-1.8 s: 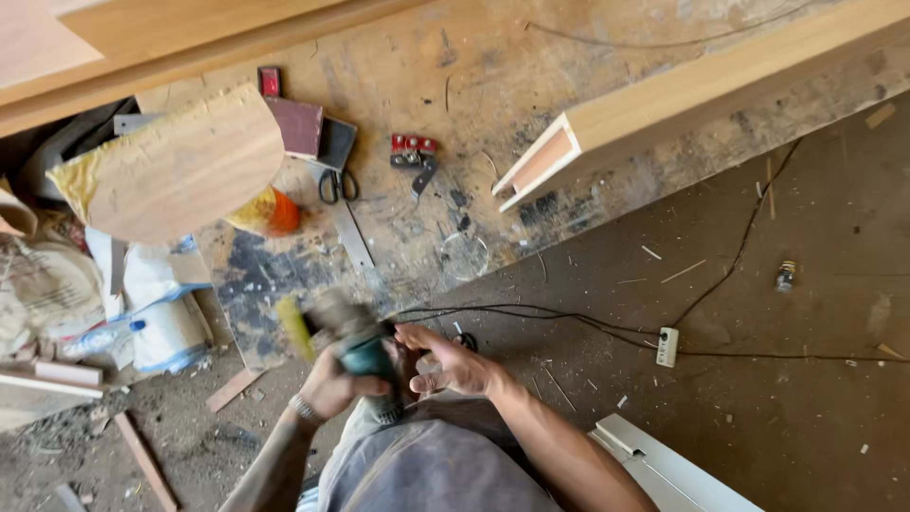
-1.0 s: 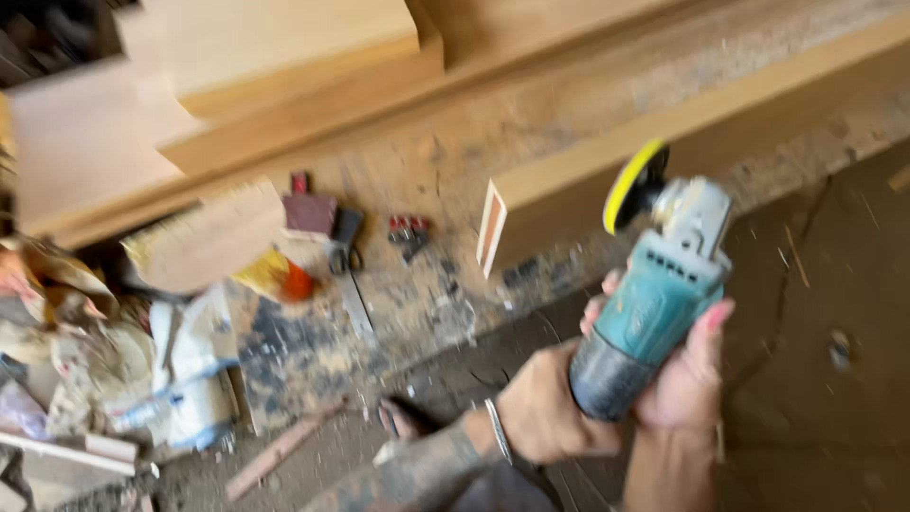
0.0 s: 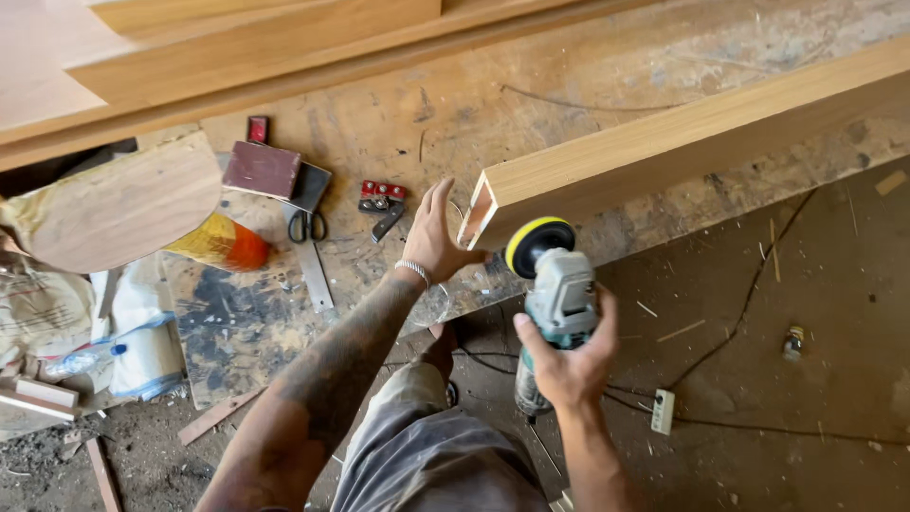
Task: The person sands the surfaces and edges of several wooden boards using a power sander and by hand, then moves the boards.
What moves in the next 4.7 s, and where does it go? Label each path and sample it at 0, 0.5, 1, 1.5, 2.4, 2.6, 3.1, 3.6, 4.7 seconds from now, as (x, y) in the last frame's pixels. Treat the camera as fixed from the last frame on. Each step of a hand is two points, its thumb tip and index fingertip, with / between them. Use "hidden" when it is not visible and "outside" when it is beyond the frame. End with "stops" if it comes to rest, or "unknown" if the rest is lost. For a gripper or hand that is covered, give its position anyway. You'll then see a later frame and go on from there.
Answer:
teal and grey power sander with yellow pad: (555, 306) (526, 286) (532, 280) (559, 275) (520, 301) (559, 312) (514, 290) (575, 278) (537, 274)
left hand: (490, 259)/(448, 182) (494, 228)/(483, 220) (494, 238)/(478, 221) (490, 240)/(477, 222) (487, 228)/(470, 219) (493, 238)/(474, 212) (493, 231)/(472, 225) (496, 238)/(479, 221) (483, 232)/(471, 227)
right hand: (519, 318)/(584, 283) (491, 308)/(545, 269) (505, 300)/(558, 261) (528, 294)/(577, 258) (489, 341)/(533, 292) (520, 327)/(578, 288) (479, 317)/(535, 278) (537, 294)/(597, 261) (512, 304)/(558, 257)

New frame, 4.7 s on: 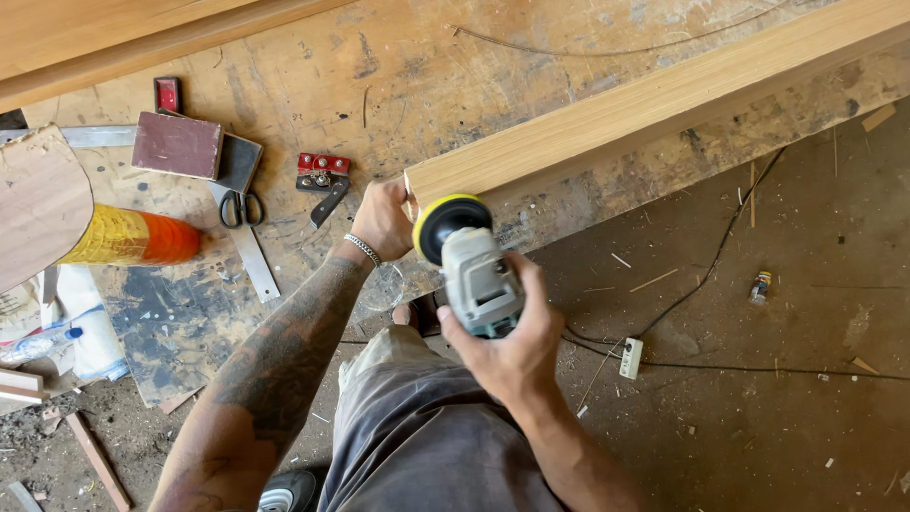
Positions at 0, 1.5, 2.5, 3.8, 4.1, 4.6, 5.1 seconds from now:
teal and grey power sander with yellow pad: (476, 279) (661, 211) (719, 193) (658, 204) (649, 198) (763, 185) (694, 247)
long hollow wooden board: (668, 100) (683, 101) (695, 96) (697, 91) (695, 87) (688, 86) (698, 110)
left hand: (433, 213)/(419, 208) (431, 222)/(414, 195) (430, 228)/(406, 197) (423, 221)/(395, 192) (419, 221)/(390, 191) (420, 227)/(391, 191) (461, 202)/(447, 154)
right hand: (449, 313)/(500, 259) (616, 222)/(693, 191) (677, 184)/(747, 155) (628, 223)/(689, 177) (618, 228)/(660, 180) (728, 173)/(796, 150) (657, 248)/(710, 218)

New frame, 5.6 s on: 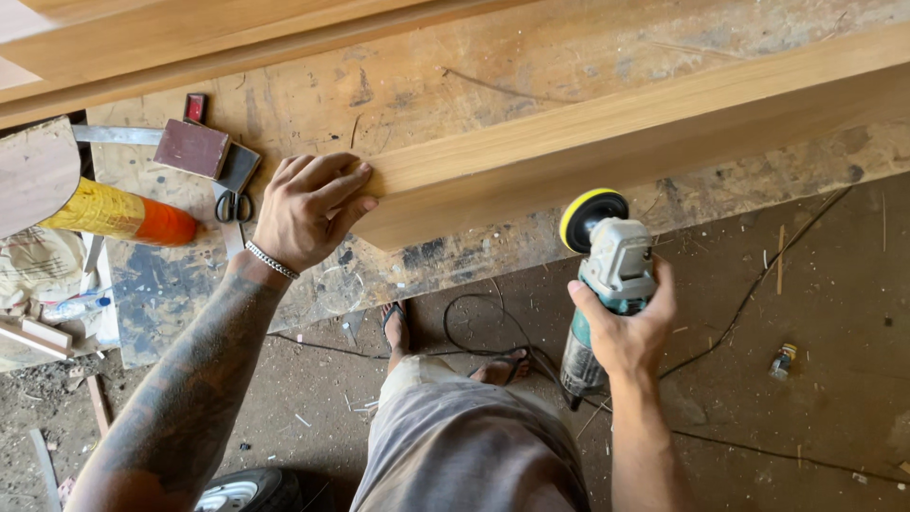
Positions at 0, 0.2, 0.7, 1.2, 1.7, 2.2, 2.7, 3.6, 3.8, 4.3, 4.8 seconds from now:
teal and grey power sander with yellow pad: (609, 279) (536, 281) (441, 266) (340, 280) (426, 270) (480, 259) (388, 270) (508, 244) (606, 225) (818, 252) outside
long hollow wooden board: (640, 139) (610, 145) (584, 154) (595, 148) (595, 149) (597, 147) (605, 143) (626, 145) (636, 133) (677, 136) (677, 136)
left hand: (376, 200)/(370, 173) (336, 180)/(356, 167) (375, 238)/(357, 199) (365, 228)/(359, 202) (375, 233)/(362, 197) (371, 234)/(360, 197) (376, 235)/(363, 199) (369, 234)/(348, 202) (363, 228)/(342, 199) (288, 247)/(258, 201) (463, 131)/(454, 100)
right hand: (572, 288)/(628, 259) (503, 295)/(557, 259) (404, 285)/(460, 246) (316, 310)/(360, 265) (393, 282)/(452, 250) (438, 270)/(497, 238) (359, 298)/(410, 257) (475, 262)/(531, 225) (567, 231)/(627, 199) unknown

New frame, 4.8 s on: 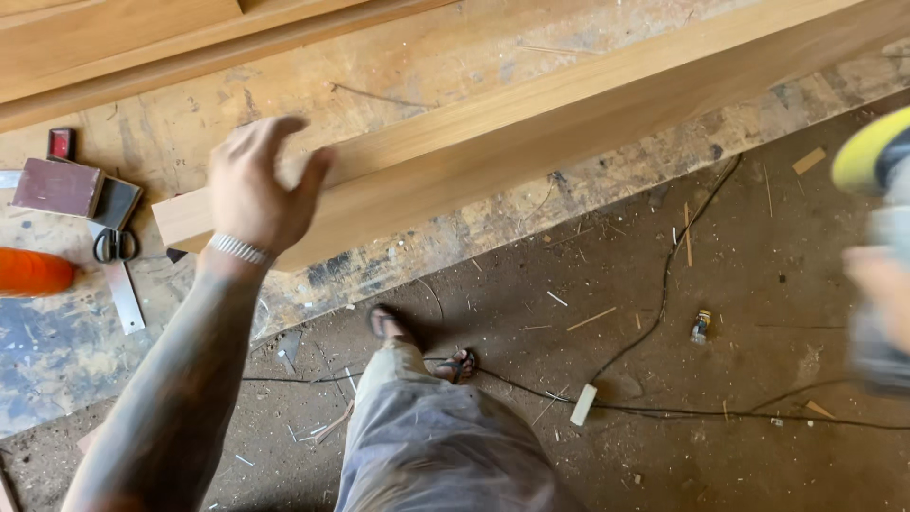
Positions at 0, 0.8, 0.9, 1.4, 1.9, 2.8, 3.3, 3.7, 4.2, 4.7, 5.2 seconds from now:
teal and grey power sander with yellow pad: (884, 235) (450, 210) (460, 208) (564, 183) (493, 197) (615, 170) (554, 171) (576, 170) (659, 152) (637, 148) (686, 130)
long hollow wooden board: (540, 139) (527, 132) (528, 132) (511, 138) (528, 128) (546, 121) (563, 104) (560, 98) (568, 118) (587, 111) (609, 101)
left hand: (314, 145)/(294, 116) (372, 133)/(342, 181) (372, 134)/(343, 181) (372, 139)/(336, 184) (369, 140)/(331, 185) (371, 144)/(327, 185) (394, 137)/(363, 165) (419, 185)/(382, 147) (406, 182)/(374, 147) (498, 119)/(472, 115) (507, 97)/(473, 119)
right hand: (790, 269)/(878, 228) (432, 248)/(472, 193) (443, 244)/(481, 194) (535, 202)/(579, 160) (479, 230)/(514, 184) (589, 185)/(633, 154) (531, 203)/(566, 163) (556, 195)/(602, 150) (625, 168)/(669, 128) (617, 175)/(654, 138) (658, 152)/(698, 113)

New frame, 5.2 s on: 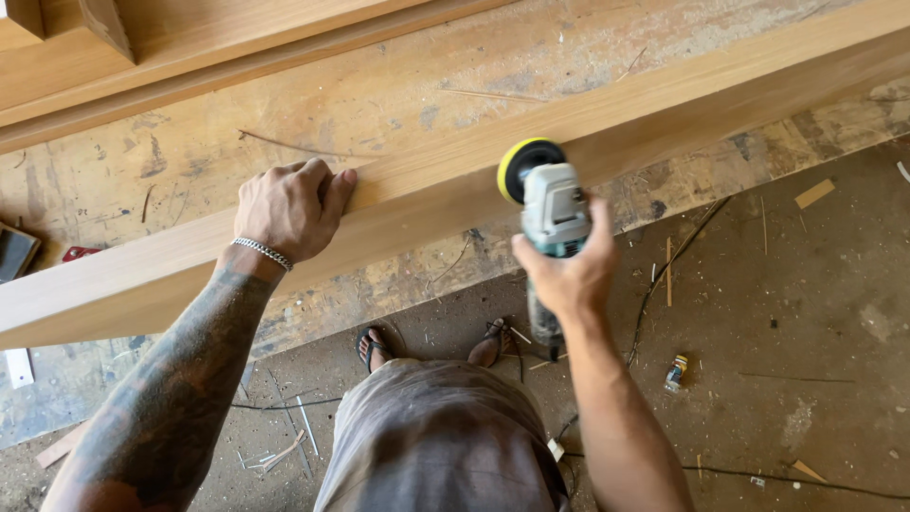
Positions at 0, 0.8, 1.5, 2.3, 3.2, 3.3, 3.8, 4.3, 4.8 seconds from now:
teal and grey power sander with yellow pad: (550, 219) (501, 234) (599, 210) (693, 177) (467, 244) (545, 230) (512, 222) (659, 180) (587, 202)
long hollow wooden board: (455, 188) (439, 190) (461, 182) (503, 170) (408, 200) (425, 194) (443, 200) (545, 174) (588, 156)
left hand: (348, 178)/(319, 197) (369, 219)/(328, 188) (363, 211)/(323, 184) (356, 212)/(315, 191) (336, 234)/(329, 186) (337, 229)/(330, 183) (333, 226)/(329, 177) (382, 190)/(348, 184) (458, 126)/(424, 156)
right hand: (518, 242)/(566, 199) (476, 265)/(519, 218) (559, 224)/(622, 190) (657, 183)/(714, 159) (438, 275)/(482, 228) (497, 252)/(550, 208) (485, 253)/(526, 207) (628, 194)/(672, 162) (561, 229)/(606, 182)

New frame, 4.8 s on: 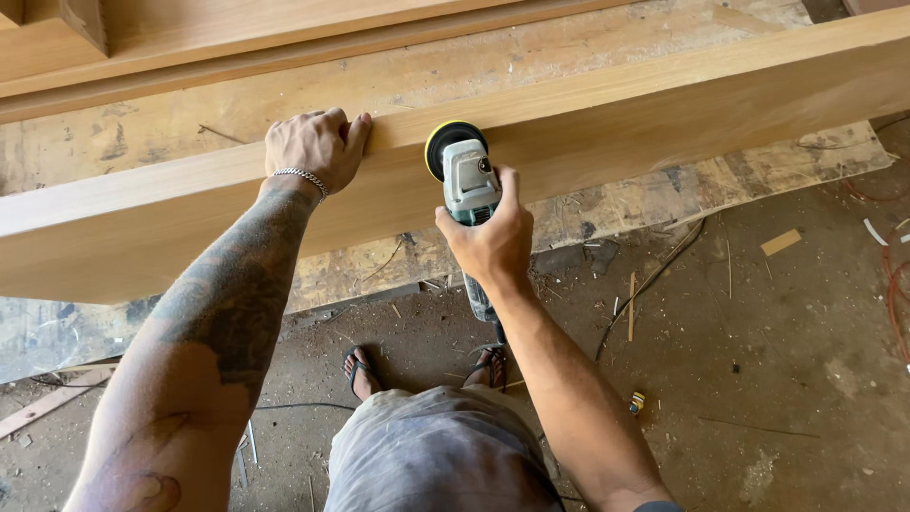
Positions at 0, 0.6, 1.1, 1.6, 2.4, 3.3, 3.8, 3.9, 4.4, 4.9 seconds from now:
teal and grey power sander with yellow pad: (468, 191) (578, 178) (572, 170) (628, 166) (714, 145) (671, 154) (490, 182) (507, 175) (544, 175) (414, 198)
long hollow wooden board: (483, 154) (474, 153) (495, 152) (504, 153) (537, 143) (533, 147) (524, 142) (528, 142) (486, 153) (459, 157)
left hand: (368, 117)/(341, 145) (366, 116)/(337, 145) (363, 116)/(334, 148) (361, 120)/(330, 150) (348, 124)/(318, 157) (342, 125)/(314, 160) (347, 121)/(320, 156) (351, 123)/(321, 151) (348, 118)/(322, 147) (309, 90)/(337, 133)
right hand: (442, 213)/(487, 174) (545, 185)/(593, 157) (544, 188)/(582, 151) (600, 173)/(645, 147) (685, 152)/(729, 132) (640, 165)/(674, 143) (477, 208)/(509, 165) (496, 208)/(523, 166) (521, 197)/(558, 164) (392, 224)/(432, 187)

